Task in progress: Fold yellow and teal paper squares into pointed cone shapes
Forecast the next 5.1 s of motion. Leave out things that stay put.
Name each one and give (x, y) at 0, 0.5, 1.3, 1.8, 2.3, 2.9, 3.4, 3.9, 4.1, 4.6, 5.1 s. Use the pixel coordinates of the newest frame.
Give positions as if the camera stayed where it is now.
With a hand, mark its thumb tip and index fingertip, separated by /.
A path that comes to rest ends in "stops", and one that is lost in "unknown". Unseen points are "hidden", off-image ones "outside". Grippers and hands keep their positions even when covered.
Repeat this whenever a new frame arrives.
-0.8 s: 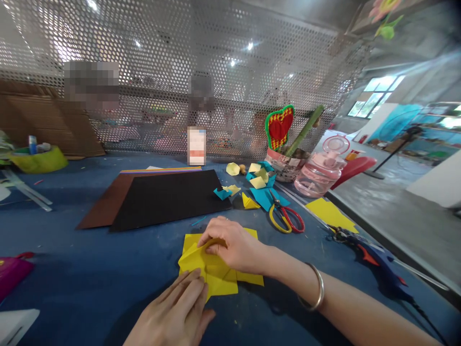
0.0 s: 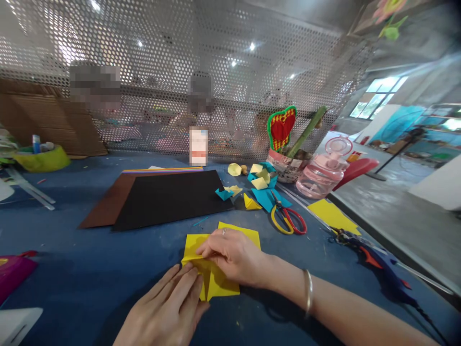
large creased yellow paper square: (209, 269) (209, 269) (208, 270) (207, 269) (206, 270) (204, 264) (199, 253) (201, 240) (201, 236) (205, 242) (201, 237)
left hand: (199, 300)/(207, 283) (198, 285)/(202, 278) (193, 255)/(185, 272) (196, 259)/(193, 274) (195, 264)/(198, 279) (194, 253)/(188, 269) (188, 240)/(181, 255) (198, 255)/(206, 243) (198, 259)/(206, 250) (174, 254)/(182, 256) (172, 279)/(203, 262)
right hand: (208, 255)/(203, 262) (210, 254)/(203, 260) (209, 250)/(214, 226) (213, 249)/(210, 227) (214, 251)/(208, 232) (214, 249)/(213, 227) (207, 260)/(198, 262) (213, 242)/(204, 239) (218, 238)/(208, 232) (215, 242)/(222, 211) (222, 232)/(214, 236)

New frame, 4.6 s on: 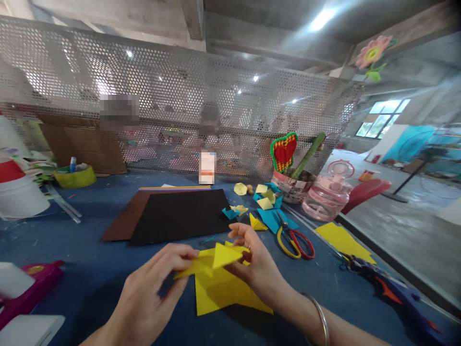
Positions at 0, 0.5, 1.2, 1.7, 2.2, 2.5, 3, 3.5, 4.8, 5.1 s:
large creased yellow paper square: (212, 259) (209, 254) (209, 268) (206, 265) (208, 266) (207, 264) (207, 266) (207, 267) (206, 267) (207, 275)
small folded yellow paper cone: (257, 224) (257, 224) (257, 224) (257, 224) (257, 224) (257, 224) (257, 223) (233, 231) stops
left hand: (184, 270)/(191, 272) (183, 295)/(210, 280) (197, 260)/(194, 248) (199, 263)/(193, 255) (199, 264)/(193, 259) (197, 263)/(191, 257) (196, 262)/(191, 257) (198, 263)/(193, 261) (200, 261)/(196, 265) (200, 261)/(202, 265)
right hand: (221, 260)/(228, 231) (228, 250)/(221, 254) (220, 261)/(215, 249) (218, 267)/(218, 246) (225, 257)/(220, 254) (230, 244)/(226, 245) (259, 226)/(258, 225) (245, 238)/(238, 241) (223, 261)/(228, 269) (221, 260)/(232, 272)

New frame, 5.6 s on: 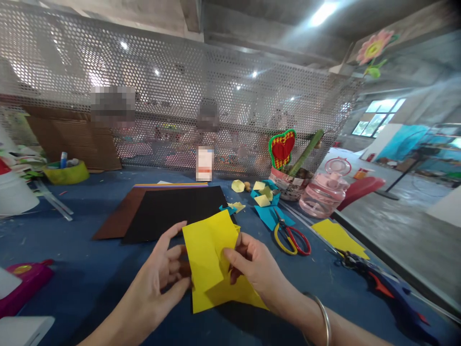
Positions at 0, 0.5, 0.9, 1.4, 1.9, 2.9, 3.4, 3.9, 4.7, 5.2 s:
large creased yellow paper square: (209, 250) (207, 254) (206, 260) (208, 261) (208, 265) (210, 272) (211, 274) (208, 283) (209, 289) (212, 296)
left hand: (201, 270)/(188, 226) (199, 280)/(205, 278) (201, 269)/(190, 264) (203, 272)/(184, 232) (186, 244)/(195, 251) (207, 273)/(217, 266) (207, 277)/(220, 267) (211, 283)/(221, 270) (204, 267)/(219, 269) (205, 270)/(221, 272)
right hand: (221, 251)/(230, 252) (218, 258)/(227, 259) (208, 280)/(207, 264) (207, 281)/(204, 268) (207, 283)/(204, 276) (212, 292)/(209, 291) (210, 294)/(201, 295) (203, 306)/(203, 303) (216, 280)/(209, 261) (217, 279)/(198, 270)

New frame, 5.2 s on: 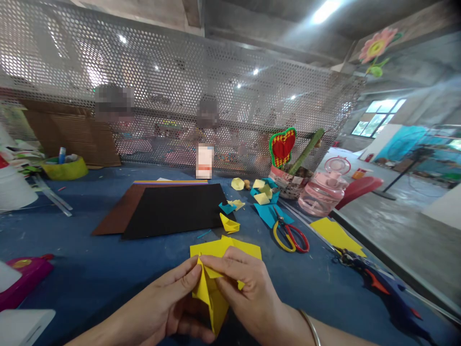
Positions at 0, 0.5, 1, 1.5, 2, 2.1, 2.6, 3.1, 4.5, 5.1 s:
large creased yellow paper square: (212, 290) (212, 290) (209, 284) (207, 287) (209, 276) (211, 277) (204, 286) (202, 285) (204, 275) (209, 270)
left hand: (205, 265)/(221, 267) (204, 262)/(219, 262) (213, 282)/(222, 270) (206, 294)/(219, 257) (218, 301)/(215, 247) (220, 309)/(219, 251) (219, 291)/(222, 292) (217, 286)/(219, 297) (202, 260)/(194, 250) (206, 265)/(208, 257)
right hand: (217, 274)/(198, 265) (226, 282)/(206, 272) (215, 278)/(206, 253) (218, 282)/(205, 259) (217, 274)/(213, 252) (218, 272)/(215, 250) (215, 275)/(211, 263) (213, 272)/(212, 273) (213, 261)/(210, 258) (220, 244)/(231, 261)

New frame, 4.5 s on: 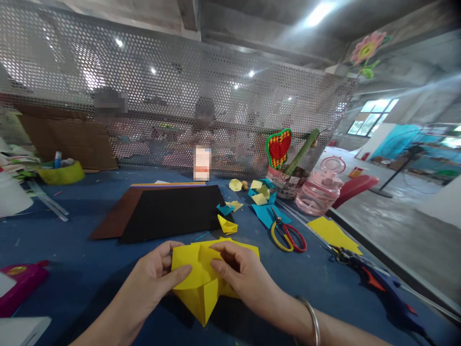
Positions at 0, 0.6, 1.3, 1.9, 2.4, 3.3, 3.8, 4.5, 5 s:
large creased yellow paper square: (201, 277) (205, 272) (212, 283) (212, 305) stops
small folded yellow paper cone: (228, 226) (228, 226) (225, 227) (205, 252) (206, 255) (212, 265) (210, 264) (213, 257) (219, 255)
left hand: (200, 262)/(192, 252) (203, 266)/(205, 259) (199, 262)/(191, 243) (207, 254)/(206, 234) (203, 253)/(207, 240) (207, 264)/(207, 252) (206, 270)/(207, 249) (198, 264)/(208, 237) (191, 272)/(214, 251)
right hand: (211, 262)/(208, 259) (217, 245)/(228, 263) (232, 233)/(229, 230) (217, 273)/(204, 266) (218, 262)/(216, 243) (218, 246)/(215, 251) (221, 245)/(217, 251) (221, 242)/(216, 241) (224, 239)/(217, 234)

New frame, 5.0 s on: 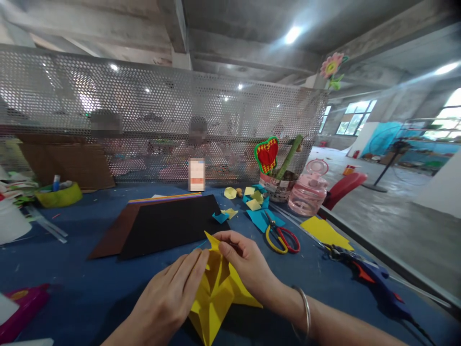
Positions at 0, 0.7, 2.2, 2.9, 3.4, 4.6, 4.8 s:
small folded yellow paper cone: (213, 259) (207, 250) (204, 260) (206, 266) (202, 261) (202, 265) (206, 265)
left hand: (188, 279)/(209, 257) (186, 254)/(192, 245) (195, 266)/(209, 257) (200, 262)/(208, 257) (197, 250)/(201, 246) (200, 260)/(204, 252) (190, 266)/(202, 249)
right hand: (217, 245)/(211, 241) (220, 248)/(214, 230) (213, 264)/(201, 245) (209, 255)/(211, 249) (214, 256)/(208, 244) (214, 276)/(209, 268) (209, 272)/(209, 246)

